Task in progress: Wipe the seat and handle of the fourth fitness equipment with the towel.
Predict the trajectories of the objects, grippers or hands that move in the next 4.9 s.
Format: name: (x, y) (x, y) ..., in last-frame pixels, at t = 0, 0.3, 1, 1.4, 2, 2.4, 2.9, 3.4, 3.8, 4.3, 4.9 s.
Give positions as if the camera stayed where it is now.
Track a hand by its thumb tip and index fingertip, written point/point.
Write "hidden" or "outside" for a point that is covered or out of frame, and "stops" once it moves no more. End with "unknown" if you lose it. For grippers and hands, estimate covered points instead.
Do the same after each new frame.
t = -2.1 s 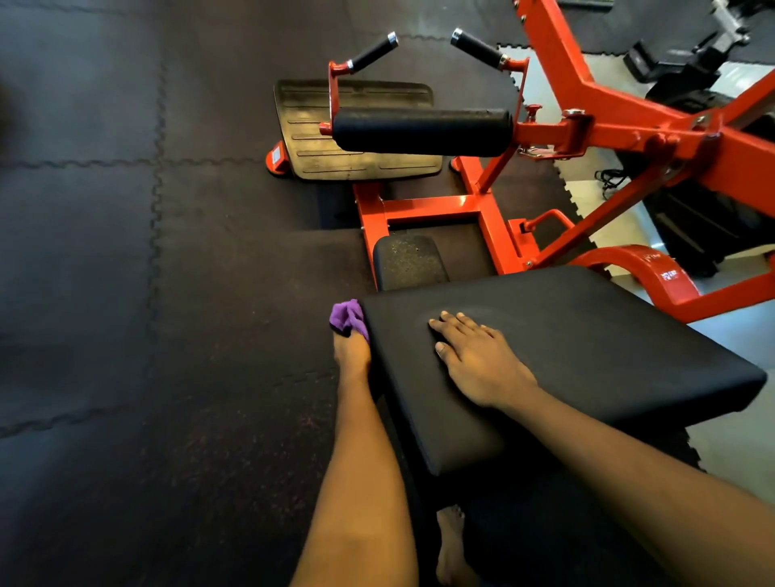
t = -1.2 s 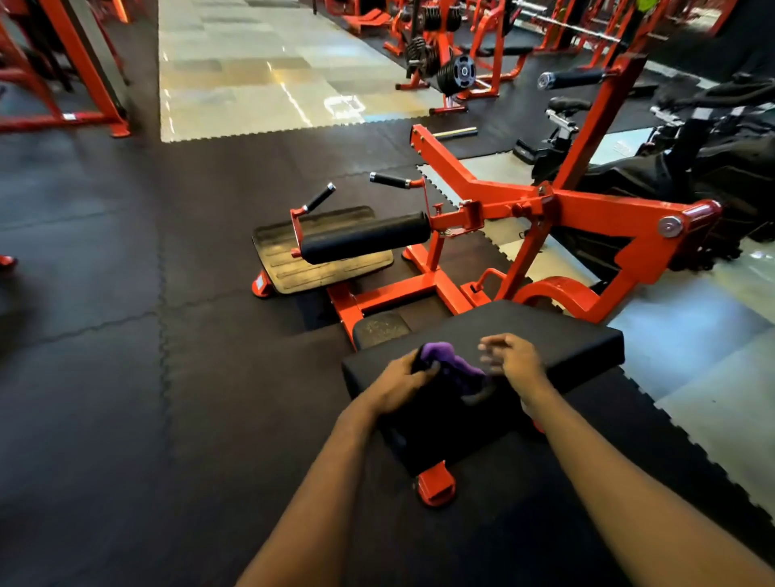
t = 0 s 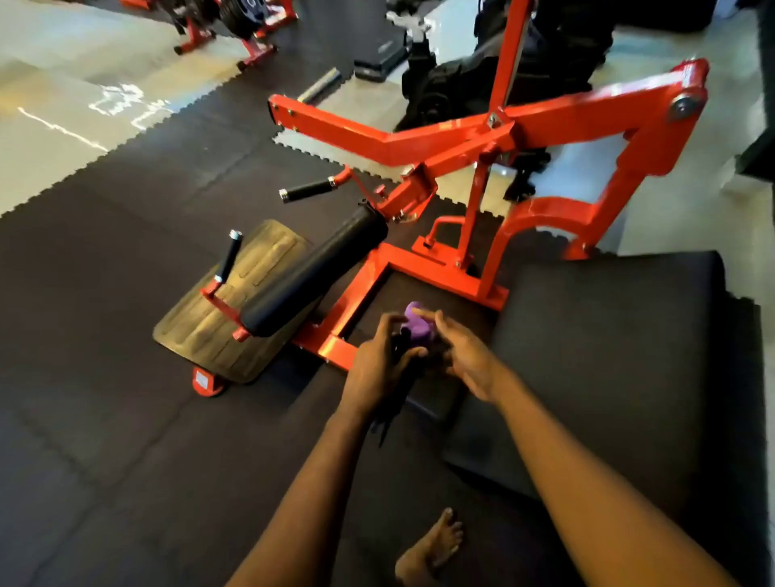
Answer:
purple and black towel: (412, 334) (428, 325) (454, 384) (461, 368) (487, 315) (475, 356) (504, 274) (505, 272) (553, 255) (498, 280) (576, 342)
left hand: (422, 349)/(406, 322) (441, 369)/(410, 332) (465, 397)/(460, 408) (474, 366)/(471, 381) (495, 322)/(493, 337) (487, 351)/(484, 366) (511, 285)/(510, 292) (514, 276)/(514, 291) (556, 258)/(553, 263) (507, 288)/(507, 295) (573, 380)/(587, 356)
right hand: (430, 319)/(415, 319) (439, 322)/(443, 316) (523, 363)/(521, 355) (527, 359)/(523, 352) (553, 306)/(567, 283) (578, 276)/(593, 262) (594, 263)/(620, 265) (596, 262)/(621, 263) (610, 258)/(623, 254) (614, 258)/(629, 252) (693, 300)/(698, 283)

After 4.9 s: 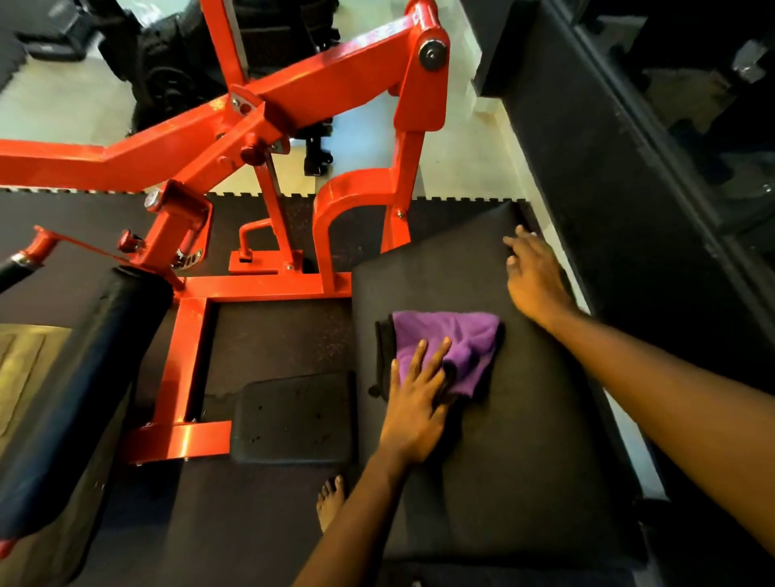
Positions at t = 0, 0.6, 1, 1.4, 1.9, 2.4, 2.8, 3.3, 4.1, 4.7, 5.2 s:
purple and black towel: (438, 350) (340, 259) (345, 254) (341, 393) (327, 464) (209, 480) outside (107, 511) (302, 456) (321, 436) (346, 419)
left hand: (453, 397)/(453, 360) (328, 264)/(321, 249) (354, 262)/(351, 273) (354, 401)/(354, 403) (330, 488)/(330, 469) (127, 497)/(189, 441) outside (81, 497)/(104, 452) (229, 433)/(235, 419) (241, 407)/(239, 390) (240, 406)/(238, 389)
right hand: (515, 261)/(511, 240) (442, 266)/(444, 239) (442, 268)/(445, 239) (443, 262)/(445, 241) (382, 452)/(366, 447) (208, 474)/(218, 428) (89, 520)/(64, 506) (175, 503)/(178, 498) (319, 434)/(326, 427) (315, 420)/(329, 401) (350, 401)/(365, 395)

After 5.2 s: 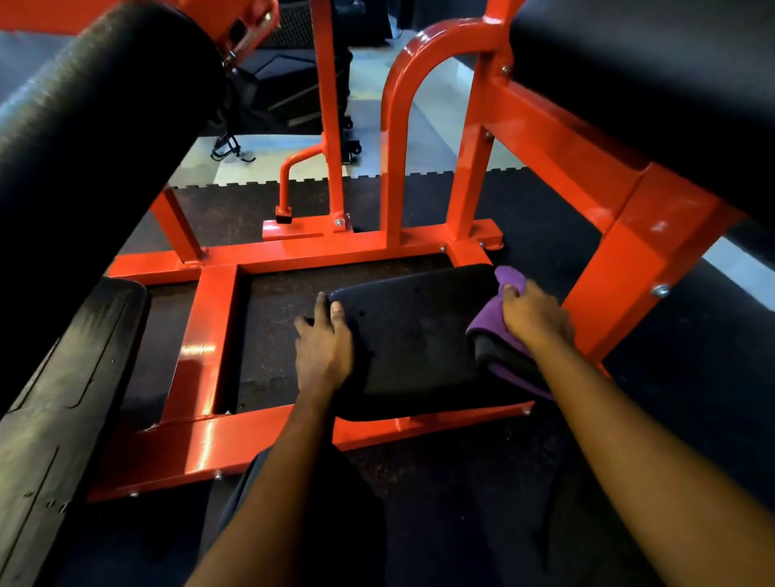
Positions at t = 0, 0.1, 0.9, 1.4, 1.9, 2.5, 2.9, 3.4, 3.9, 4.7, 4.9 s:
purple and black towel: (503, 334) (503, 334) (506, 323) (497, 320) (478, 347) (481, 359) (511, 332) (514, 306) (483, 291) (408, 294) (435, 358)
left hand: (334, 303)/(322, 292) (335, 304)/(321, 292) (336, 302)/(322, 292) (331, 303)/(321, 291) (329, 302)/(321, 290) (326, 305)/(321, 293) (324, 305)/(320, 294) (330, 304)/(321, 294) (325, 300)/(320, 293) (324, 341)/(315, 323) (321, 345)/(315, 323)
right hand: (512, 288)/(525, 289) (511, 294)/(529, 293) (508, 282)/(518, 275) (482, 292)/(478, 274) (468, 325)/(452, 306) (472, 337)/(456, 314) (499, 316)/(521, 286) (511, 287)/(514, 282) (463, 266)/(464, 253) (370, 279)/(368, 263) (389, 354)/(375, 323)

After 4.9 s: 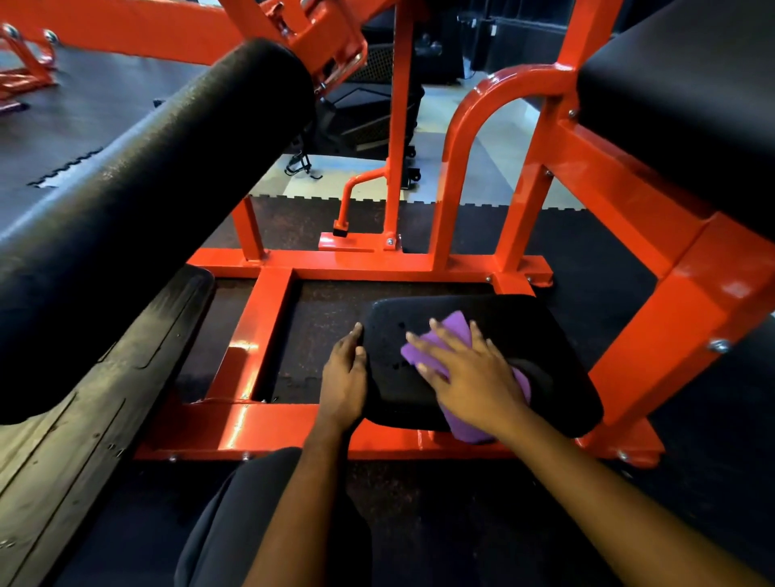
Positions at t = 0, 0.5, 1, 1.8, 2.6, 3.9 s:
purple and black towel: (466, 375) (487, 319) (566, 384) (479, 346) (400, 363) (418, 308)
left hand: (359, 347)/(357, 327) (358, 350)/(358, 326) (357, 351)/(359, 329) (433, 302)/(442, 302) (451, 368)/(406, 327) (445, 298)/(436, 283)
right hand: (422, 364)/(413, 333) (467, 295)/(465, 283) (532, 352)/(531, 338) (511, 292)/(506, 272) (537, 369)/(560, 357) (543, 372)/(570, 364)

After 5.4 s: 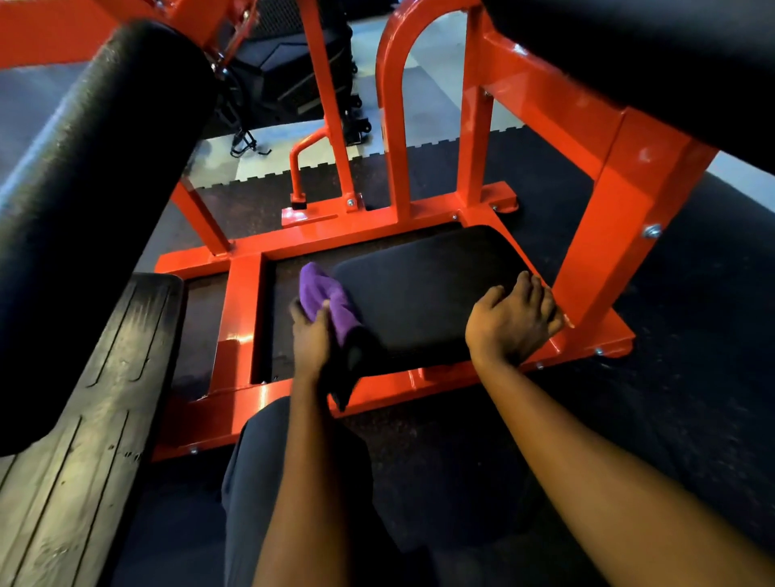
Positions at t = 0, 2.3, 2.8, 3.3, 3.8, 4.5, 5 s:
purple and black towel: (332, 317) (402, 246) (511, 226) (475, 278) (494, 241) (531, 283) (525, 275)
left hand: (338, 310)/(320, 308) (445, 238)/(438, 235) (514, 223)/(515, 222) (501, 258)/(500, 238) (379, 260)/(377, 253) (377, 255)/(376, 249) (376, 253)/(375, 251)
right hand: (505, 294)/(526, 282) (501, 295)/(529, 280) (499, 301)/(537, 279) (526, 274)/(535, 279) (477, 210)/(491, 192) (515, 249)/(509, 260) (502, 245)/(510, 241)

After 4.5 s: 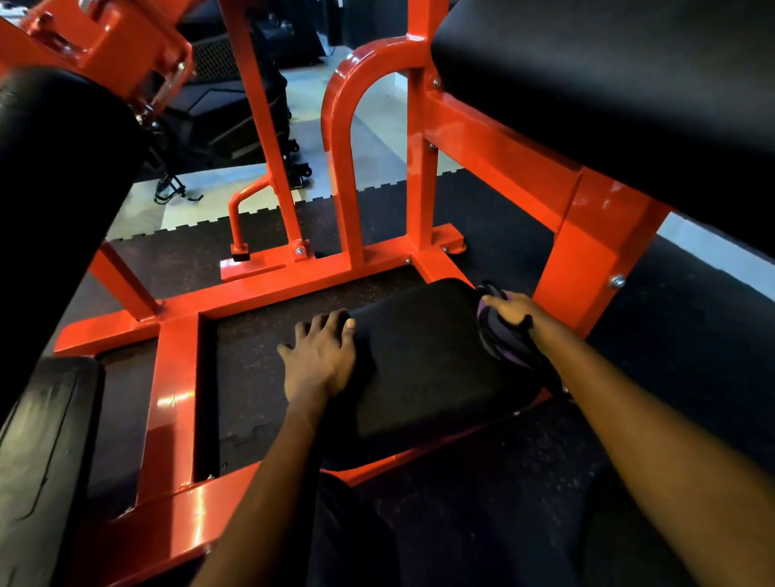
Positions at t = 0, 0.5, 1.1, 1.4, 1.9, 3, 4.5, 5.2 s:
purple and black towel: (505, 333) (497, 325) (505, 392) (491, 372) (366, 417) (471, 322) (177, 298) outside
left hand: (347, 320)/(343, 311) (346, 319)/(342, 314) (327, 312)/(329, 313) (323, 311)/(328, 319) (256, 324)/(277, 334) (292, 365)/(283, 345) outside outside
right hand: (485, 299)/(479, 310) (472, 296)/(477, 290) (457, 378)/(469, 366) (467, 359)/(474, 343) (295, 451)/(284, 428) (448, 311)/(453, 291) (126, 228)/(128, 206) outside

